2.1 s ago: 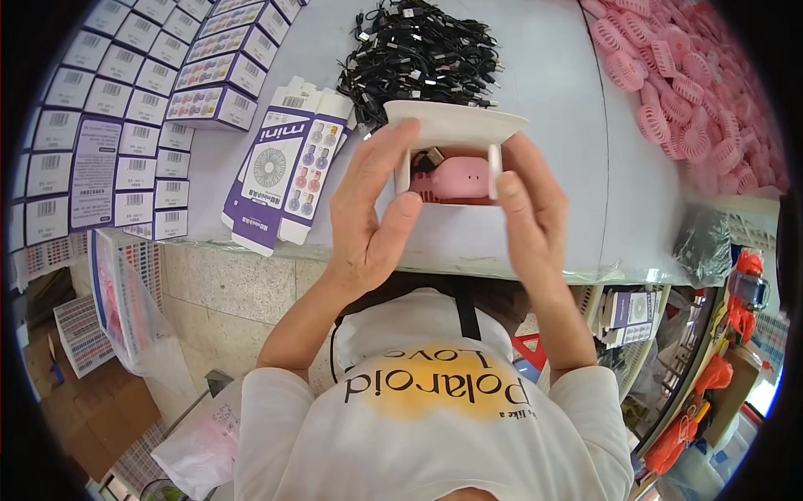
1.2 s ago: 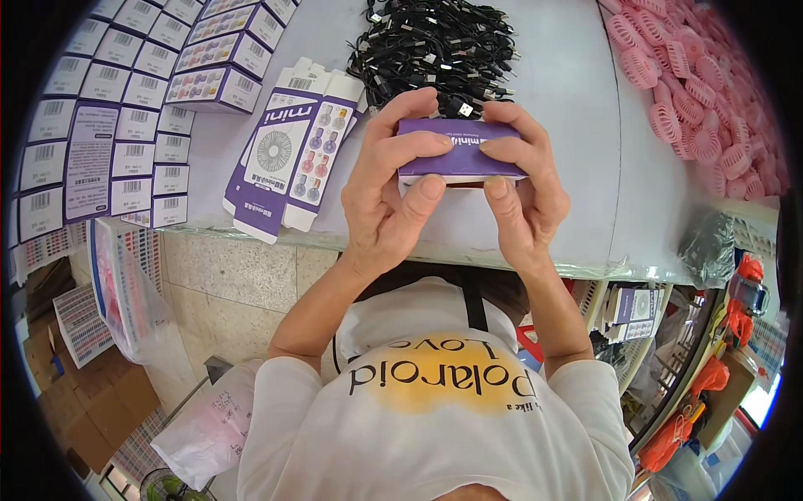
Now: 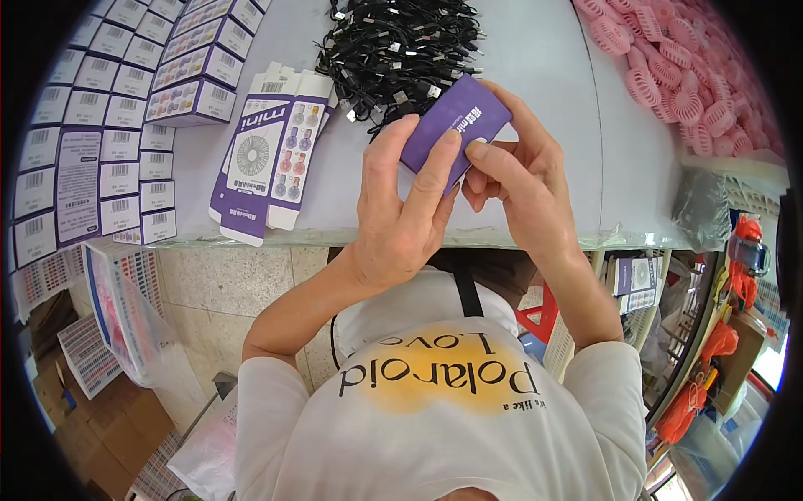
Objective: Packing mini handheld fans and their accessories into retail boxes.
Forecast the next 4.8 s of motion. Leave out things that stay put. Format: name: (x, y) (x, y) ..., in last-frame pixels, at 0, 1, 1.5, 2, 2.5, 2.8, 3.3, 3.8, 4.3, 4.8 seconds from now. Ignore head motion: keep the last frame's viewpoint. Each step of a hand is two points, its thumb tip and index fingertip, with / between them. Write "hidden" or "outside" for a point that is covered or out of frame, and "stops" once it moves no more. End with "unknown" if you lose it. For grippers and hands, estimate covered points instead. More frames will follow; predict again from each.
purple and white mini fan box: (455, 132) (408, 158) (182, 152) (181, 139) (185, 132) stops
purple and white mini fan box: (272, 153) (272, 153) (272, 153) (272, 153) (272, 153) (268, 167) (269, 172) (315, 175) (570, 133) (543, 144)
left hand: (443, 176)/(452, 131) (352, 168)/(335, 118) (309, 158)/(273, 126) (336, 180)/(284, 140) (228, 135)/(187, 136) (265, 159)/(217, 150) (349, 193)/(257, 138) (367, 203)/(286, 117) (461, 183)/(456, 85) (473, 148)/(463, 73)
right hand: (477, 147)/(471, 88) (451, 187)/(447, 131) (207, 158)/(181, 130) (206, 158)/(185, 137) (303, 140)/(288, 105) (306, 140)/(290, 98) (289, 96)/(282, 84) (379, 101)/(353, 101) (490, 196)/outside (552, 153)/(534, 60)

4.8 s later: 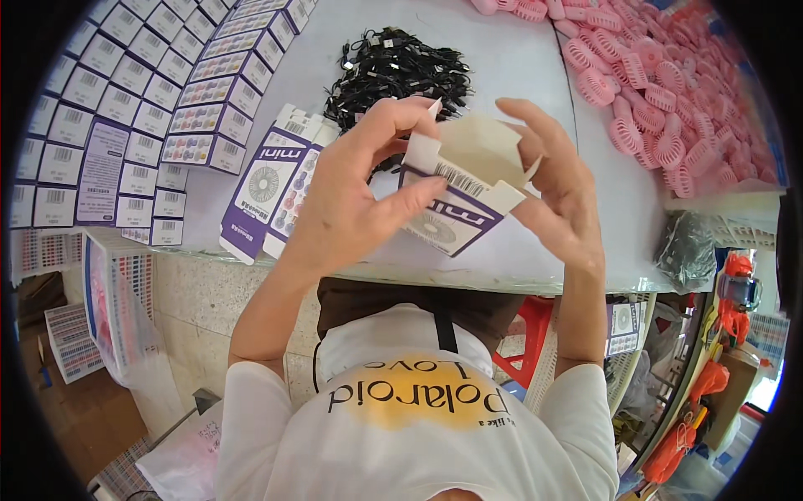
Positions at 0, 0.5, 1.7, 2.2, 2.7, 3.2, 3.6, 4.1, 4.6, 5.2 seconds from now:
purple and white mini fan box: (464, 185) (441, 198) (427, 219) (444, 237) (455, 242) (466, 250) (466, 251) (535, 189) (541, 156) (510, 166)
left hand: (439, 192)/(434, 129) (442, 186)/(447, 162) (443, 235)/(431, 191) (458, 261)/(451, 226) (455, 270)/(453, 231) (460, 278)/(458, 246) (458, 277)/(455, 242) (467, 192)/(495, 146) (508, 267)/(522, 149) (457, 226)/(481, 163)
right hand: (507, 197)/(496, 116) (483, 194)/(489, 163) (476, 214)/(480, 189) (488, 226)/(475, 198) (502, 229)/(482, 201) (502, 235)/(482, 211) (522, 237)/(485, 205) (530, 218)/(538, 172) (518, 210)/(526, 179) (527, 161)/(528, 134)

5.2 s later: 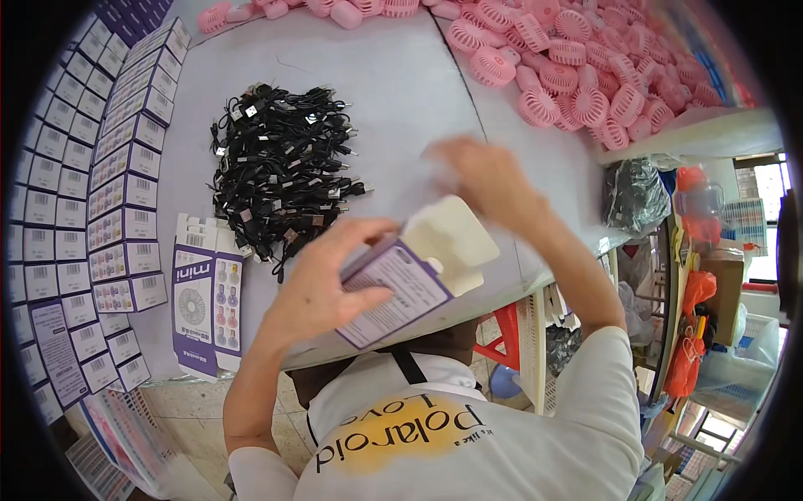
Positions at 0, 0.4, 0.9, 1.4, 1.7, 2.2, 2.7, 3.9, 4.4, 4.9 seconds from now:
purple and white mini fan box: (404, 278) (378, 235) (323, 254) (329, 254) (304, 289) (305, 293) (327, 270) (322, 293) (323, 283) (335, 273)
pink mini fan: hidden hidden (508, 93) (343, 298) (307, 306) (299, 313) (316, 296) hidden hidden hidden
black USB cable: hidden hidden hidden hidden hidden (371, 171) (404, 285) hidden hidden hidden
left hand: (384, 295)/(387, 221) (364, 282)/(326, 175) (319, 286)/(272, 221) (321, 308)/(279, 230) (302, 340)/(250, 282) (302, 344)/(246, 289) (323, 314)/(266, 255) (311, 330)/(296, 288) (326, 316)/(324, 293) (343, 302)/(329, 279)
right hand: (441, 183)/(434, 153) (520, 84)/(529, 74) (563, 93)/(552, 47) (413, 308)/(329, 260) (395, 161)/(383, 145) (390, 163)/(387, 158) (441, 272)/(437, 246) (346, 307)/(335, 266) (356, 290)/(337, 270) (358, 288)/(356, 227)

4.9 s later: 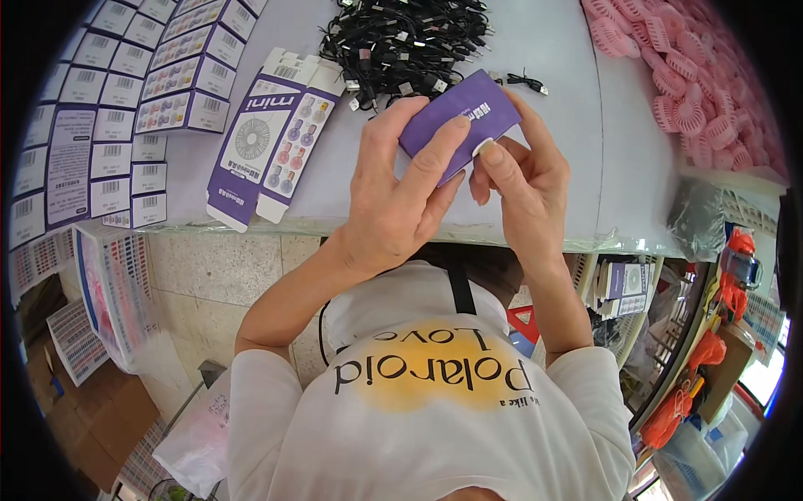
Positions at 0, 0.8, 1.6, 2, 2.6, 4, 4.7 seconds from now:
purple and white mini fan box: (459, 125) (461, 122) (181, 153) stops
purple and white mini fan box: (272, 139) (272, 139) (272, 139) (256, 145) (273, 154) (449, 141) (490, 146)
left hand: (447, 166)/(462, 119) (452, 161)/(467, 114) (167, 186)/(172, 169) (191, 171)/(197, 162) (311, 209)/(239, 163) (392, 185)/(403, 124) (465, 139)/(419, 29)
right hand: (487, 143)/(489, 95) (488, 133)/(484, 76) (206, 165)/(198, 121) (309, 98)/(307, 64) (327, 109)/(325, 85) (484, 95)/(451, 77) (470, 204)/(533, 114)

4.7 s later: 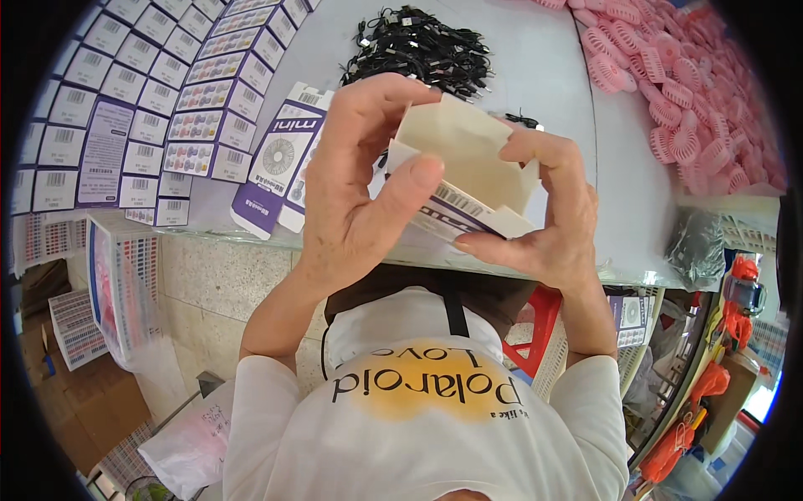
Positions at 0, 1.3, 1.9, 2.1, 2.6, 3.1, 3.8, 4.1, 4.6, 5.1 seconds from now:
purple and white mini fan box: (462, 173) (421, 196) (419, 204) (424, 203) (422, 189) (416, 201) (432, 213) (432, 218) (433, 227) (439, 226)
left hand: (443, 167)/(411, 79) (399, 213)/(381, 132) (418, 225)/(399, 173) (422, 228)/(404, 175) (420, 220)/(399, 147) (416, 233)/(391, 178) (429, 247)/(424, 216) (428, 253)/(423, 214) (428, 260)/(420, 220) (436, 256)/(432, 213)
right hand: (456, 227)/(506, 147) (430, 231)/(436, 195) (441, 219)/(466, 158) (454, 216)/(475, 173) (470, 206)/(481, 182) (462, 189)/(448, 152) (459, 198)/(441, 173) (457, 204)/(442, 183) (469, 210)/(445, 190) (481, 208)/(443, 182)

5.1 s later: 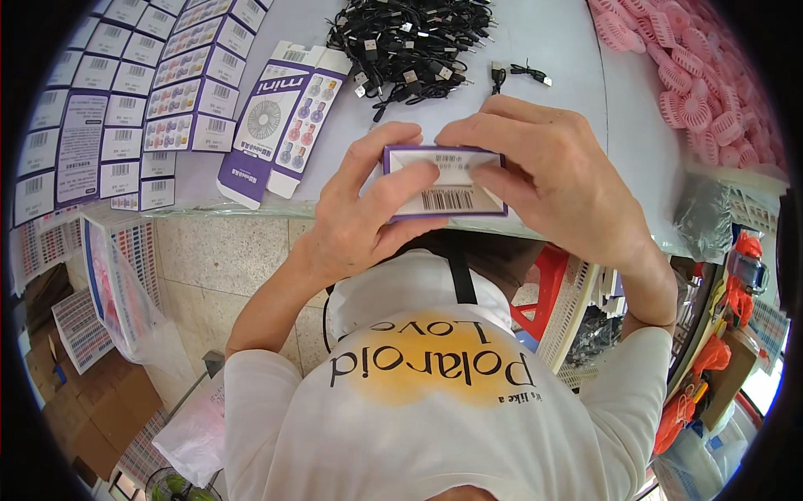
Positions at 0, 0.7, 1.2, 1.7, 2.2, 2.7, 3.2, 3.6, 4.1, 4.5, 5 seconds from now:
purple and white mini fan box: (445, 183) (534, 174) (495, 116) (500, 100) (486, 118) (473, 113) (474, 117) (487, 121) (465, 135) (464, 119) (461, 124)
pink mini fan: hidden hidden hidden (675, 67) (500, 124) (446, 129) (446, 131) (469, 135) hidden hidden hidden
black USB cable: (531, 74) (531, 74) (531, 74) (540, 65) (549, 56) (558, 48) (526, 80) (483, 125) hidden hidden hidden
left hand: (442, 217)/(438, 168) (489, 198)/(509, 120) (455, 168)/(450, 117) (466, 144)/(466, 43) (452, 164)/(455, 67) (432, 163)/(420, 72) (443, 167)/(423, 80) (455, 166)/(452, 91) (447, 149)/(445, 107) (449, 148)/(452, 107) (435, 164)/(459, 135)
right hand: (493, 162)/(449, 132) (538, 208)/(530, 150) (631, 55)/(631, 30) (694, 101)/(707, 67) (576, 111)/(540, 86) (571, 75)/(570, 65) (539, 134)/(512, 107) (556, 127)/(544, 84) (485, 141)/(483, 114) (498, 139)/(489, 109) (490, 144)/(479, 123)

